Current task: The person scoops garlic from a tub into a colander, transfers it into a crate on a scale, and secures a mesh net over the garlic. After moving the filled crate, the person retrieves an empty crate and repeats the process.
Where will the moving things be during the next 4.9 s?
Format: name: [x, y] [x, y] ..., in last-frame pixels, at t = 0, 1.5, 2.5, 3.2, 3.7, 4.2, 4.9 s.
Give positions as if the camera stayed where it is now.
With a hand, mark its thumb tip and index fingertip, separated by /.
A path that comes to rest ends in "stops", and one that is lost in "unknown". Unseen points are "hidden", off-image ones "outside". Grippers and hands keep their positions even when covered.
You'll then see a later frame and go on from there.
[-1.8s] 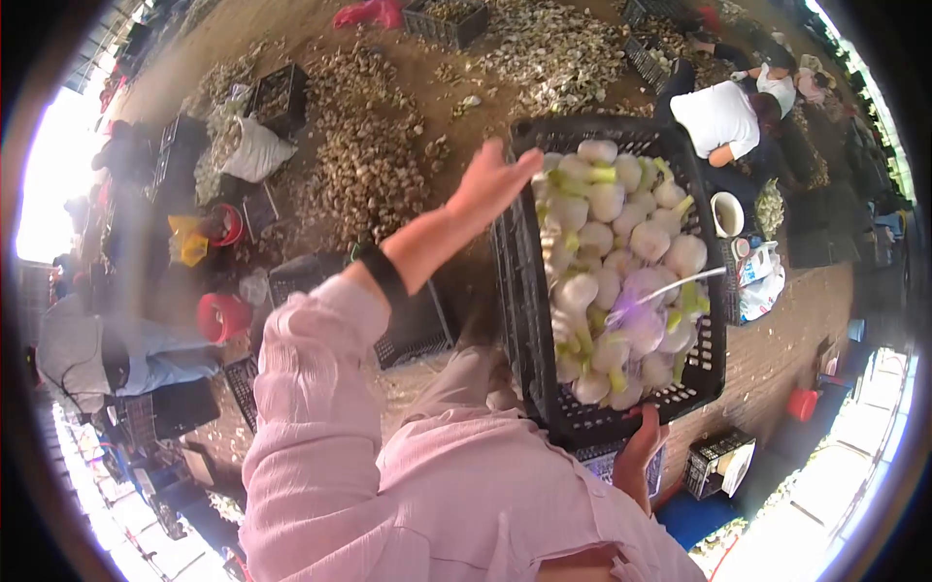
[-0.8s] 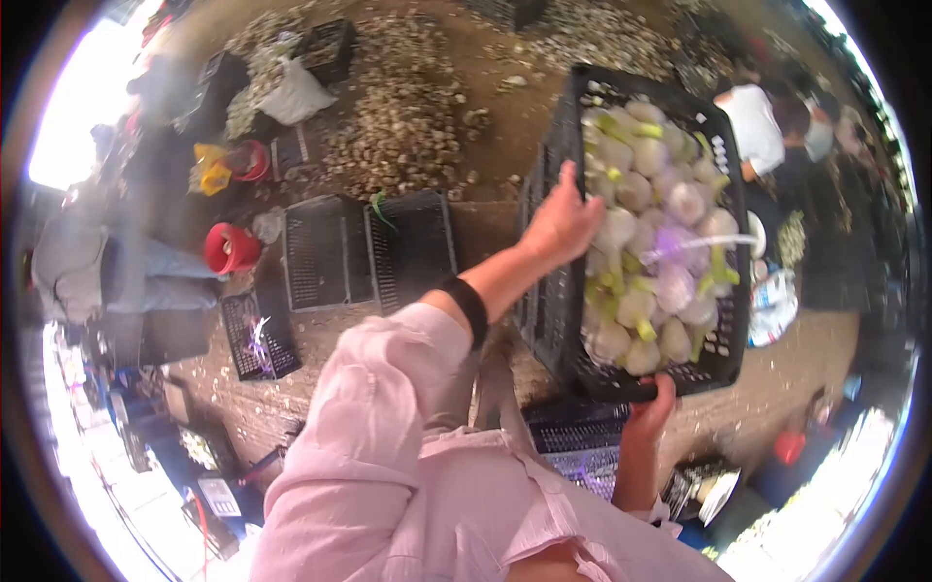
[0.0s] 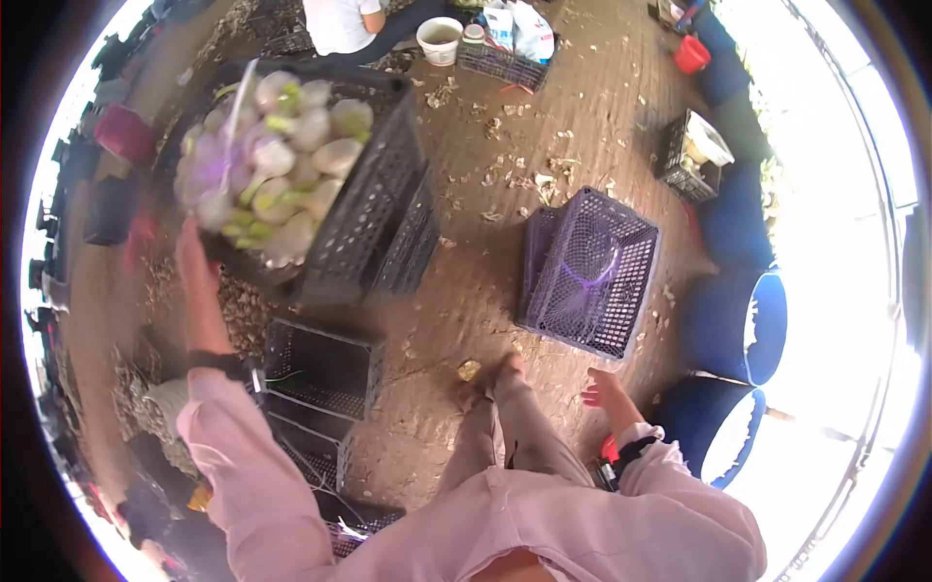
purple plastic crate with mesh net: [593, 274] [598, 420] [608, 290] [608, 290] [608, 290] [608, 290] [630, 320]
left hand: [190, 215]/[200, 213] [227, 319]/[248, 320] [202, 220]/[217, 227] [192, 259]/[210, 269] [188, 306]/[208, 317] [255, 245]/[269, 260] [408, 265]/[404, 285]
right hand: [588, 363]/[594, 373] [570, 482]/[571, 477] [449, 241]/[450, 242] [423, 219]/[417, 224] [420, 216]/[413, 224] [570, 322]/[551, 337] [606, 388]/[607, 388]

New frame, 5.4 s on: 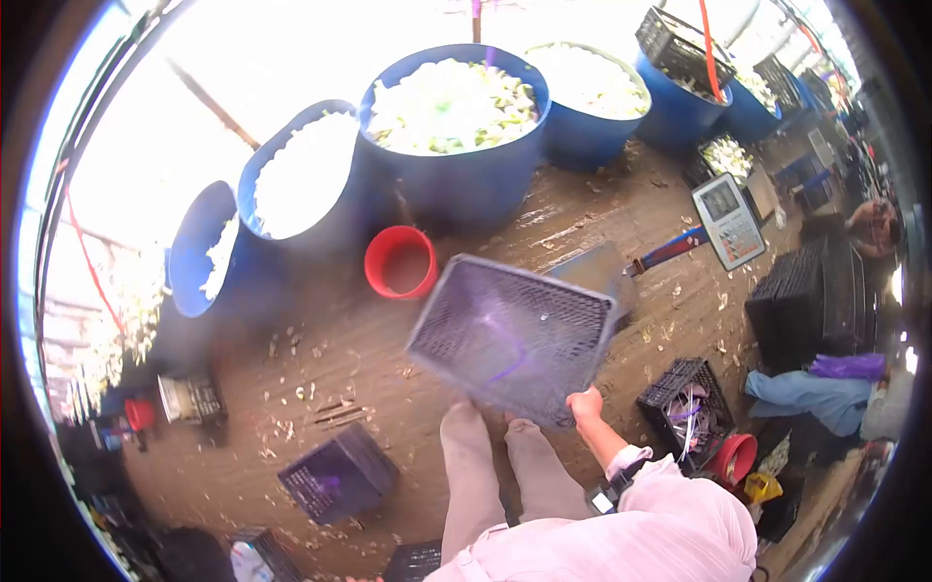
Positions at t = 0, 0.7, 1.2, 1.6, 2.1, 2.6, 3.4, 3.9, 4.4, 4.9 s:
purple plastic crate with mesh net: [513, 338] [604, 276] [606, 262] stops
mint green colander: [454, 105] [454, 105] [454, 105] [440, 102] [353, 81] [313, 136] [320, 176] [322, 187] [290, 163] [328, 127]
left hand: [334, 557]/[353, 558] [382, 343]/[392, 360] [355, 281]/[363, 300] [270, 263]/[275, 273] [261, 271]/[265, 279] [253, 224]/[248, 236] [262, 216]/[246, 227] [263, 219]/[246, 229] [262, 221]/[246, 230] [251, 204]/[248, 210]
right hand: [573, 395]/[584, 382] [612, 341]/[614, 337] [552, 152]/[562, 142] [453, 129]/[455, 130] [374, 75]/[362, 64] [324, 157]/[329, 136] [328, 178]/[332, 182] [327, 193]/[330, 194] [308, 173]/[313, 169] [346, 154]/[351, 150]

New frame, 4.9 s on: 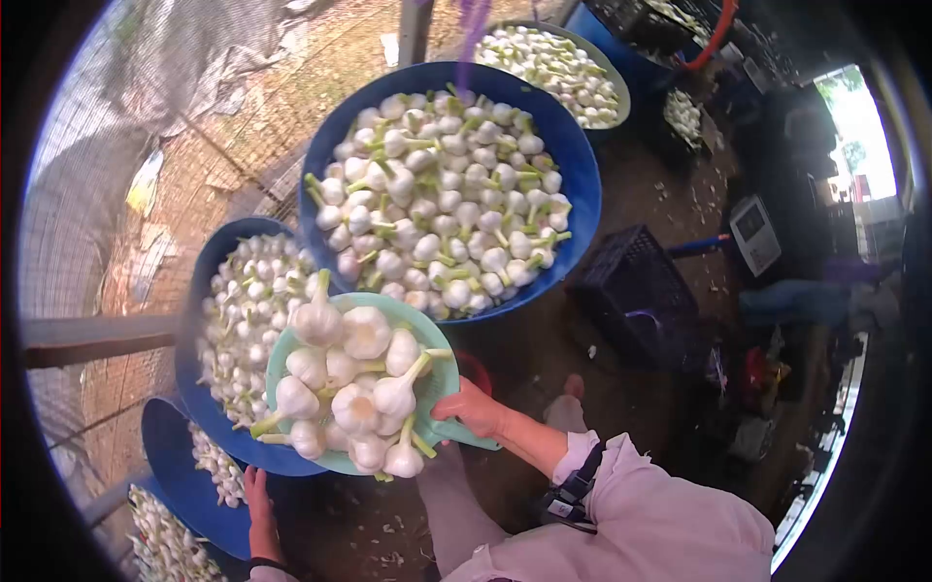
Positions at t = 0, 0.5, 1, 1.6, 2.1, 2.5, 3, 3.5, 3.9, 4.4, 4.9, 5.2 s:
mint green colander: [361, 384] [717, 339] [701, 349] [703, 326] [714, 313] [721, 324] [406, 364] [258, 346] [291, 347] [237, 369] [341, 367] [687, 308]
left hand: [262, 472]/[253, 466] [604, 334]/[592, 324] [628, 321]/[621, 321] [632, 314]/[640, 287] [604, 320]/[612, 296] [654, 327]/[653, 321] [337, 482]/[331, 489] [269, 453]/[255, 469] [268, 451]/[250, 467] [267, 450]/[251, 467] [295, 448]/[266, 453] [491, 366]/[456, 338]
right hand: [432, 413]/[416, 387] [721, 378]/[716, 364] [708, 379]/[705, 370] [703, 359]/[704, 354] [709, 346]/[724, 341] [718, 358]/[711, 357] [479, 399]/[465, 378] [306, 347]/[291, 308] [320, 362]/[322, 359] [292, 370]/[288, 366] [417, 396]/[401, 370] [691, 354]/[680, 341]

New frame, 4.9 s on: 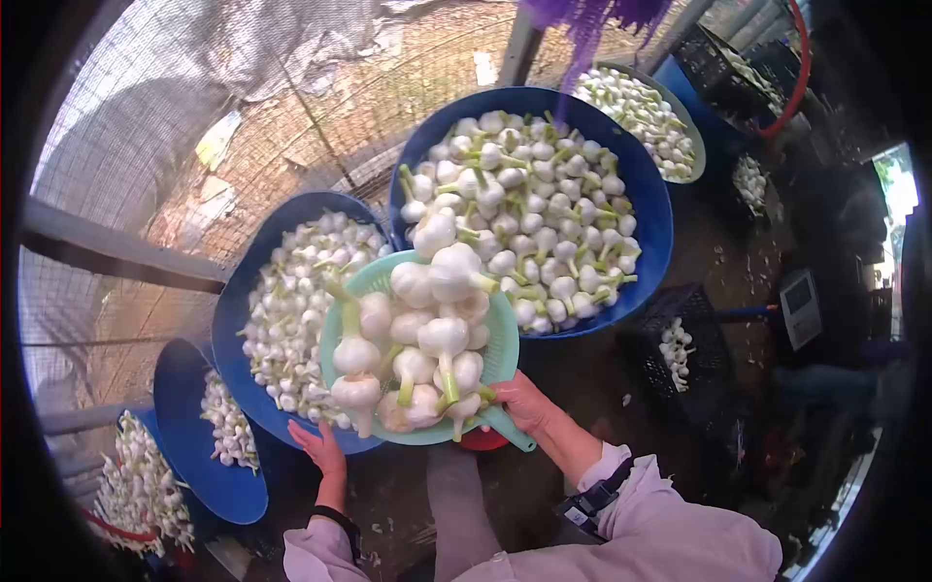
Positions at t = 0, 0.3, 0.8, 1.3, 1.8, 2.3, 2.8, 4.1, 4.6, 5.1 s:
mint green colander: [419, 346] [709, 363] [743, 354] [585, 350] [334, 323] [350, 340] [307, 347] [726, 367] [729, 364] [755, 255]
left hand: [322, 423]/[288, 421] [546, 384]/[521, 349] [609, 416]/[591, 395] [416, 435]/[379, 427] [306, 426]/[290, 448] [304, 424]/[282, 446] [304, 426]/[290, 447] [630, 438]/[611, 421] [608, 411]/[588, 399] [462, 367]/[428, 348]
right hand: [478, 394]/[466, 367] [729, 407]/[721, 394] [737, 385]/[756, 364] [623, 413]/[613, 387] [363, 351]/[353, 311] [375, 352]/[377, 349] [353, 375]/[349, 372] [717, 391]/[734, 378] [719, 389]/[739, 379] [772, 296]/[768, 278]

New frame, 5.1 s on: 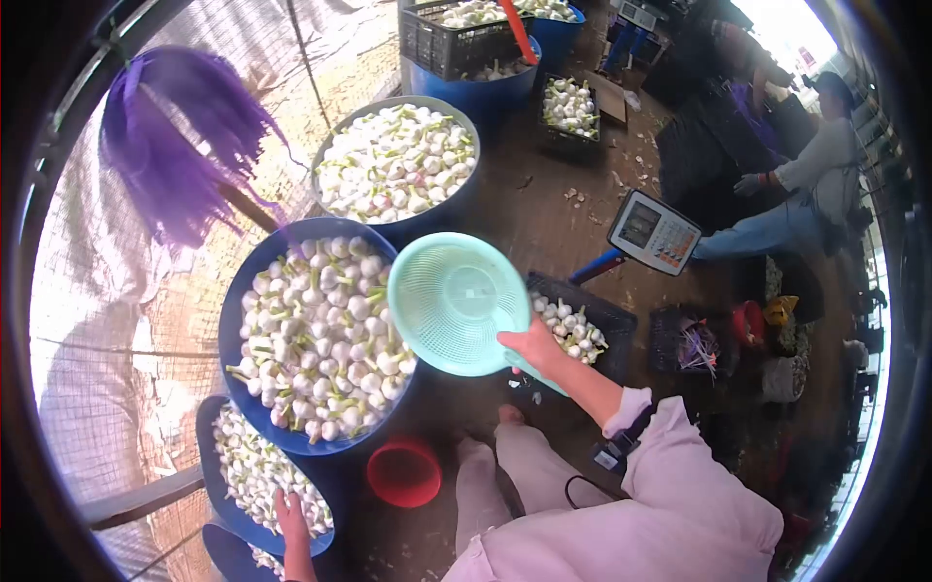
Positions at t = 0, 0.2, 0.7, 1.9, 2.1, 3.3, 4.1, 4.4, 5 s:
mint green colander: [459, 303] [339, 284] [335, 318] [362, 334] [338, 336] [596, 316] [609, 326] [612, 322] [630, 327]
left hand: [294, 496]/[280, 489] [243, 565]/[234, 553] [288, 460]/[292, 458] [305, 368]/[307, 364] [310, 364]/[314, 361] [566, 326]/[557, 319] [594, 301]/[596, 293] [552, 300]/[553, 297] [526, 423]/[514, 418]
right hand: [500, 336]/[507, 302] [392, 301]/[374, 245] [359, 331]/[347, 298] [380, 336]/[378, 322] [360, 336]/[362, 328] [622, 345]/[615, 335] [633, 343]/[628, 338] [636, 342]/[641, 317] [639, 360]/[638, 351]

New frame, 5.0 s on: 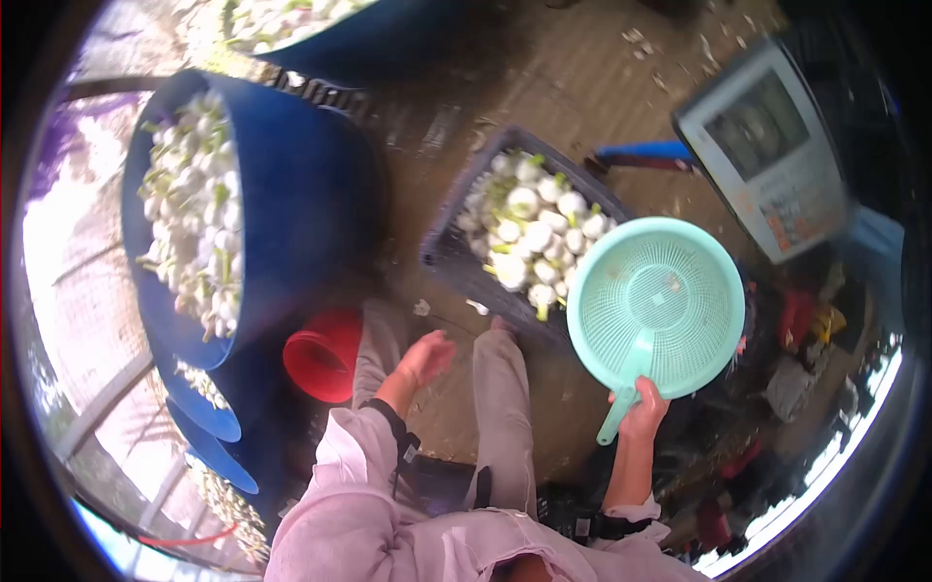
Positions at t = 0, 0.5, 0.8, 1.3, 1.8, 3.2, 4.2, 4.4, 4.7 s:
mint green colander: [655, 307] [133, 221] [186, 205] [243, 202] [234, 218] [639, 288] [208, 189] [228, 180] [254, 181]
left hand: [452, 363]/[445, 344] [230, 372]/[240, 378] [180, 345]/[186, 353] [186, 346]/[187, 351] [180, 347]/[180, 352] [197, 338]/[192, 351] [170, 333]/[165, 348] [170, 333]/[165, 349] unknown
right hand: [638, 381]/[648, 356] [165, 258]/[131, 197] [208, 230]/[184, 189] [246, 211]/[250, 172] [245, 225]/[251, 222] [638, 361]/[673, 313] [225, 205]/[209, 168] [237, 191]/[236, 157] [262, 199]/[270, 193]

